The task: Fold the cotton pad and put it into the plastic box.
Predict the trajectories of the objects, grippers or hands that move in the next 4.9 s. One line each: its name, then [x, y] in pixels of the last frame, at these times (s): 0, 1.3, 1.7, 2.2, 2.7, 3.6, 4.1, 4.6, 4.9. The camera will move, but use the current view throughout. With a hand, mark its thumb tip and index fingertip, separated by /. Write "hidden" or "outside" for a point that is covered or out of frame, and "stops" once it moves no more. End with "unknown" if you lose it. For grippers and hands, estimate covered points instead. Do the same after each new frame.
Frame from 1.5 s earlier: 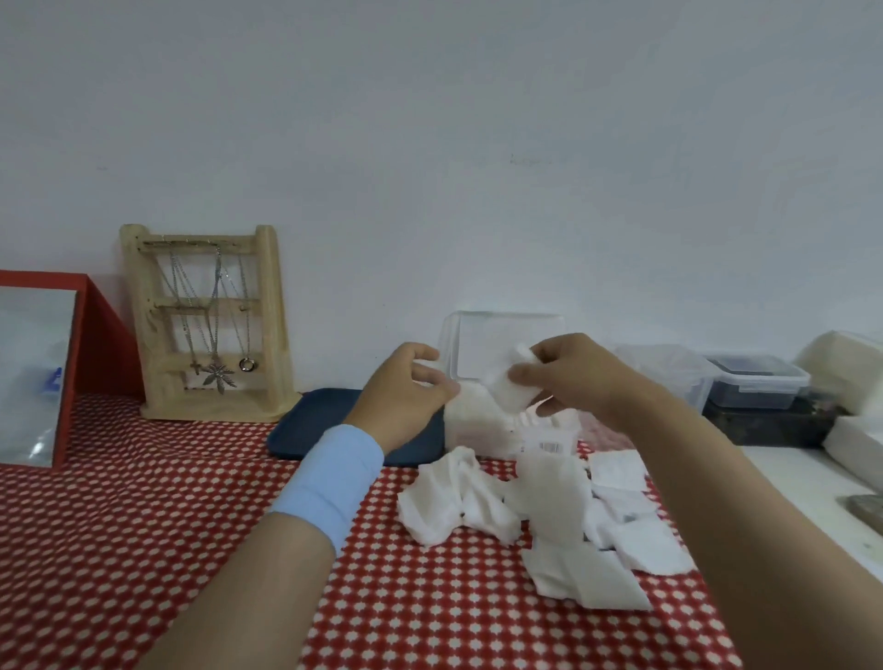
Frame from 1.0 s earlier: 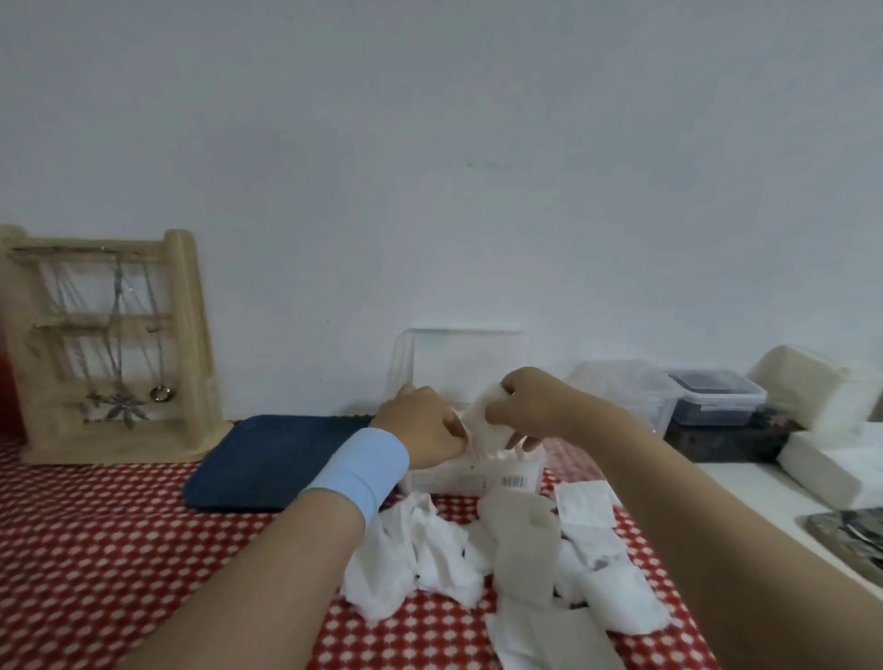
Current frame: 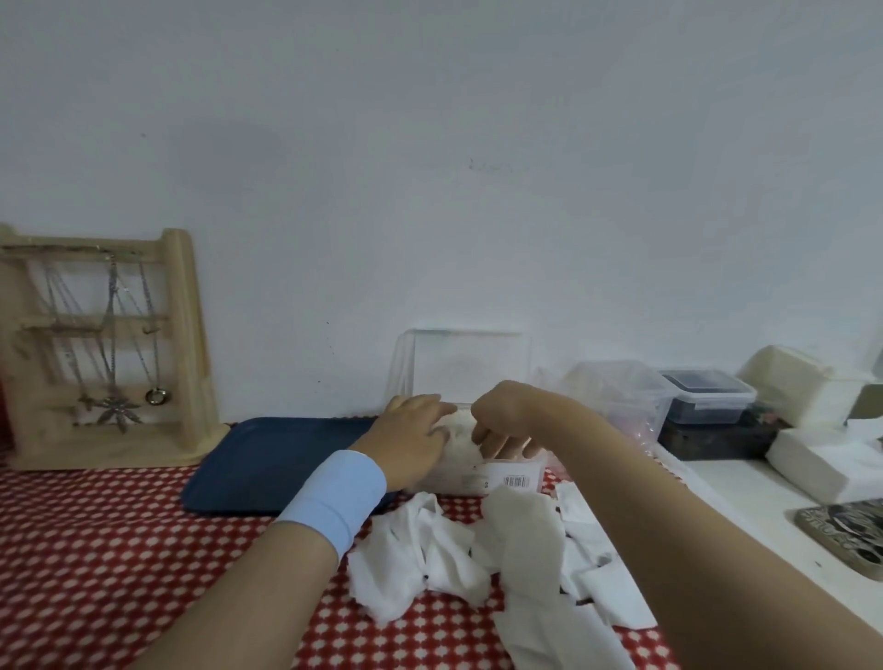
stack of white cotton pads: hidden [466, 466] [444, 477] [408, 496] [403, 496] [414, 510] [393, 496] [403, 495] [412, 497]
white cotton pad: [528, 544] [528, 544] [528, 544] [528, 544] [504, 522] [418, 493] hidden hidden hidden
white cotton pad: hidden hidden hidden hidden [543, 579] [543, 579] [503, 562] [411, 509] [418, 512]
left hand: [443, 423]/[456, 402] [457, 477]/[457, 462] [436, 471]/[444, 474] [406, 499]/[409, 479] [391, 488]/[405, 487] [415, 522]/[418, 496] [381, 485]/[393, 481] [385, 482]/[401, 480] [387, 483]/[408, 483]
right hand: [483, 418]/[473, 446] [470, 476]/[456, 442] [450, 488]/[452, 469] [486, 495]/[469, 486] [494, 515]/[482, 516] [429, 478]/[427, 459] [485, 550]/[509, 537] [409, 500]/[427, 496] [417, 514]/[452, 512]

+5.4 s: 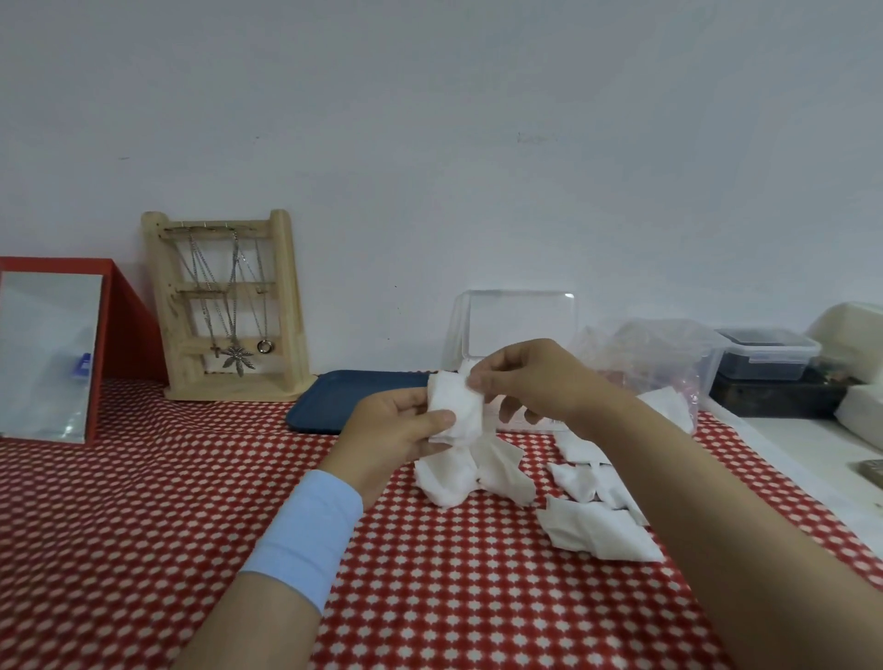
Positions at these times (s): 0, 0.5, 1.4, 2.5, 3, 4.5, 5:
stack of white cotton pads: [454, 407] [428, 400] [455, 398] [425, 399] [420, 395] [515, 365] [551, 369]
white cotton pad: [498, 463] [497, 423] [460, 396] hidden hidden hidden hidden
white cotton pad: hidden hidden hidden [465, 446] [460, 375] hidden hidden
left hand: [451, 416]/[452, 396] [417, 389]/[422, 392] [436, 383]/[452, 385] [420, 403]/[421, 389] [413, 388]/[415, 385] [470, 358]/[449, 331] [529, 380]/[531, 395]
right hand: [473, 382]/[477, 388] [519, 419]/[504, 426] [458, 389]/[479, 397] [484, 442]/[481, 446] [473, 373]/[465, 370] [516, 350]/[520, 362] [553, 368]/[569, 371]

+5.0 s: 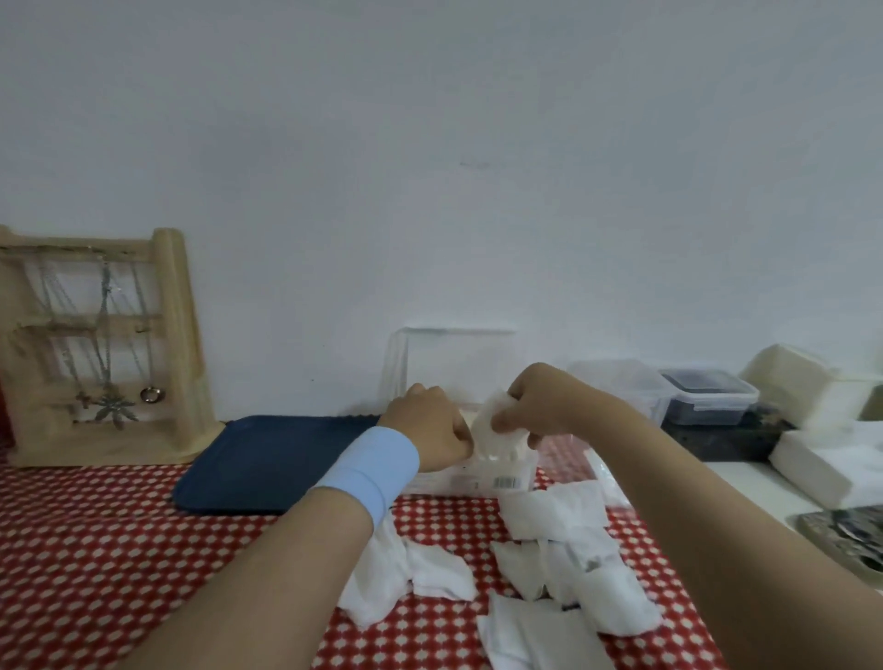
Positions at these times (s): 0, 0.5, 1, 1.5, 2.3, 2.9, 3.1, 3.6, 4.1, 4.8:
stack of white cotton pads: [497, 427] [457, 437] [454, 448] hidden hidden hidden hidden hidden hidden hidden
stack of white cotton pads: [441, 572] [441, 572] [441, 572] [441, 572] [384, 478] [340, 478] [307, 481] [327, 490] [298, 479] [337, 490]
white cotton pad: hidden hidden hidden hidden [374, 571] [374, 571] [374, 571] [361, 574] [348, 574] [354, 498]
left hand: [473, 439]/[475, 454] [465, 446]/[464, 415] [459, 466]/[451, 410] [421, 444]/[432, 422] [372, 482]/[373, 474] [319, 476]/[329, 467] [288, 478]/[303, 476] [302, 478]/[316, 480] [274, 472]/[283, 470] [326, 481]/[339, 471]
right hand: [499, 425]/[517, 429] [478, 446]/[490, 447] [478, 432]/[477, 453] [452, 490]/[441, 499] [392, 487]/[392, 480] [378, 481]/[378, 495] [373, 540]/[350, 540] [368, 579]/[355, 525] [356, 582]/[357, 559] [368, 500]/[364, 509]

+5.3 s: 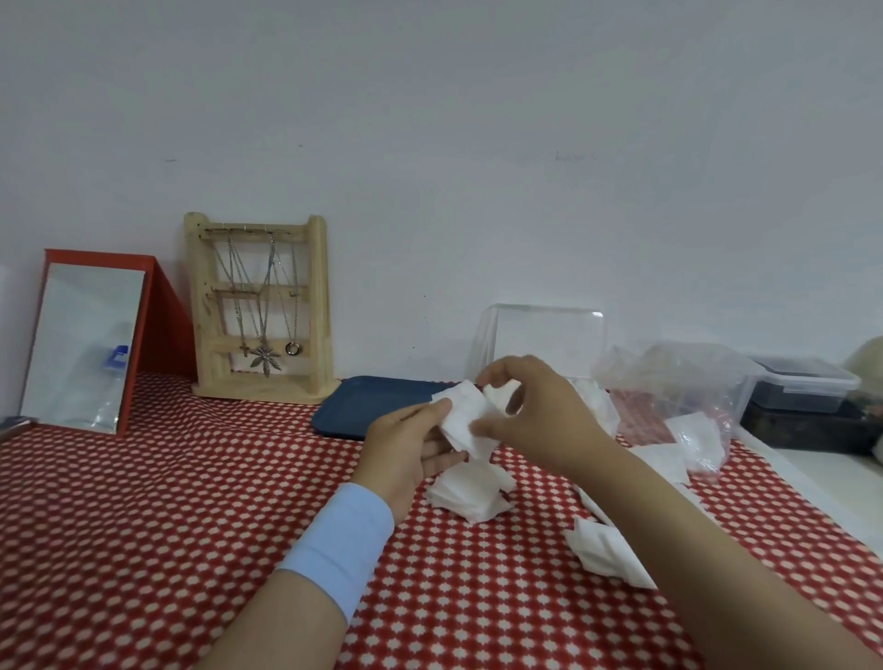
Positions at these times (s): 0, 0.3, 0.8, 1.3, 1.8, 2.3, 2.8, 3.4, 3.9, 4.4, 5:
stack of white cotton pads: [465, 419] [468, 426] [470, 429] [480, 429] [477, 408] [479, 422] [433, 412] [447, 415] [469, 421] [460, 422] [425, 412]
white cotton pad: hidden hidden hidden hidden [475, 484] [475, 484] [476, 473] [481, 426] [474, 415] hidden hidden
left hand: [449, 405]/[454, 406] [450, 409]/[462, 413] [455, 412]/[461, 416] [462, 408]/[472, 415] [465, 438]/[468, 413] [461, 421]/[475, 418] [427, 419]/[429, 407] [454, 411]/[457, 410] [450, 411]/[459, 412] [461, 432]/[458, 412] [422, 419]/[424, 404]
right hand: [474, 427]/[476, 391] [469, 426]/[458, 408] [490, 407]/[500, 411] [481, 420]/[485, 400] [485, 396]/[497, 399] [478, 410]/[489, 408] [475, 463]/[485, 476] [484, 396]/[476, 418] [478, 408]/[481, 412] [482, 402]/[493, 405] [473, 468]/[469, 454]

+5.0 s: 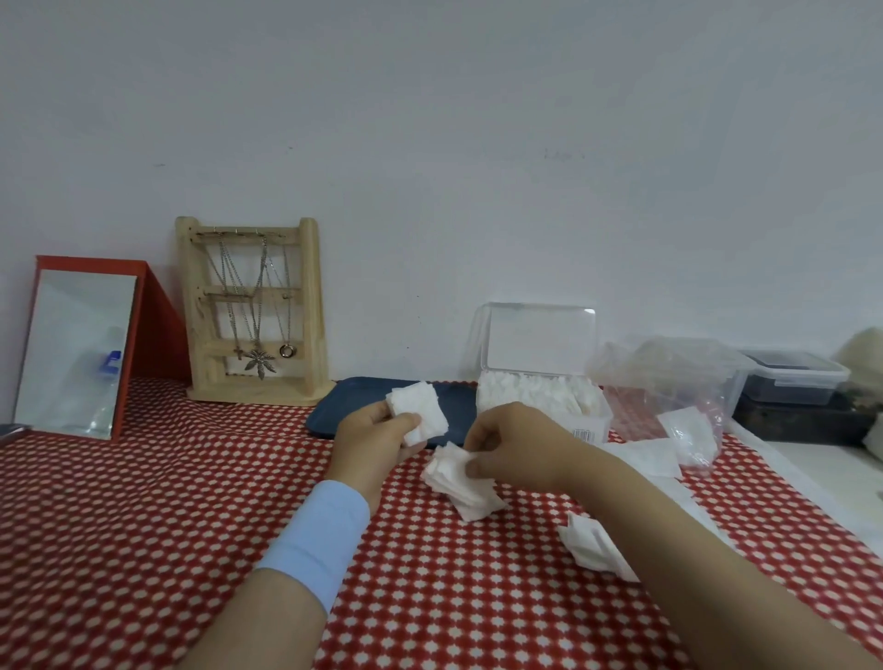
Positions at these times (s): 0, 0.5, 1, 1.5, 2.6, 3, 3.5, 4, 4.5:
stack of white cotton pads: [418, 412] [412, 416] [417, 416] [419, 413] [470, 437] [462, 431] [429, 424] [439, 425] [467, 422]
white cotton pad: [458, 475] [477, 479] [476, 481] [459, 451] [473, 437] hidden hidden hidden hidden
white cotton pad: hidden hidden hidden [489, 483] [489, 483] [489, 483] [479, 475] [486, 426] [471, 420]
left hand: [415, 419]/[416, 404] [407, 415]/[410, 407] [411, 415]/[414, 406] [413, 410]/[423, 409] [452, 423]/[466, 427] [460, 439]/[461, 422] [426, 422]/[429, 418] [439, 418]/[442, 414] [448, 419]/[462, 420]
right hand: [466, 467]/[462, 453] [483, 480]/[475, 445] [471, 485]/[454, 458] [477, 432]/[470, 443] [461, 437]/[465, 373] [468, 395]/[482, 370] [480, 470]/[479, 456] [481, 425]/[474, 418] [461, 417]/[475, 411]

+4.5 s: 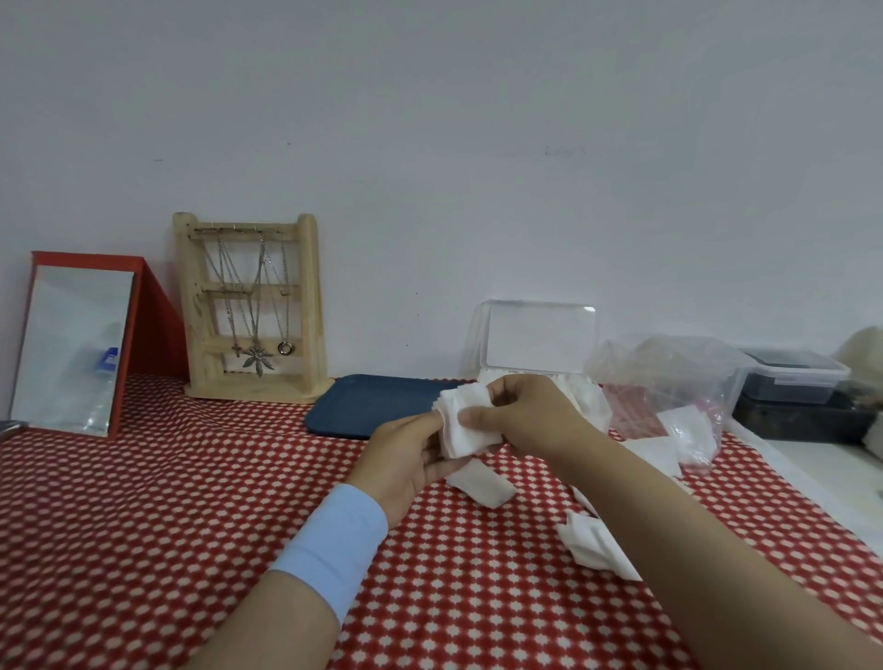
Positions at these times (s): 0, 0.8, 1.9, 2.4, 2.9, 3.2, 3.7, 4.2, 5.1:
stack of white cotton pads: [466, 420] [466, 429] [467, 421] [469, 424] [470, 426] [490, 415] [565, 350] [583, 379] [539, 397]
white cotton pad: [483, 483] [483, 483] [474, 417] hidden hidden hidden hidden hidden hidden
left hand: [448, 416]/[462, 418] [457, 420]/[464, 418] [450, 418]/[457, 417] [451, 417]/[463, 418] [462, 413]/[470, 414] [485, 432]/[477, 394] [533, 358]/[529, 349] [557, 400]/[557, 399] [543, 400]/[544, 384]
right hand: [460, 415]/[474, 409] [483, 405]/[481, 409] [462, 427]/[467, 419] [450, 429]/[478, 431] [463, 426]/[468, 411] [490, 405]/[487, 405] [570, 337]/[575, 350] [586, 369]/[600, 375] [562, 395]/[571, 405]

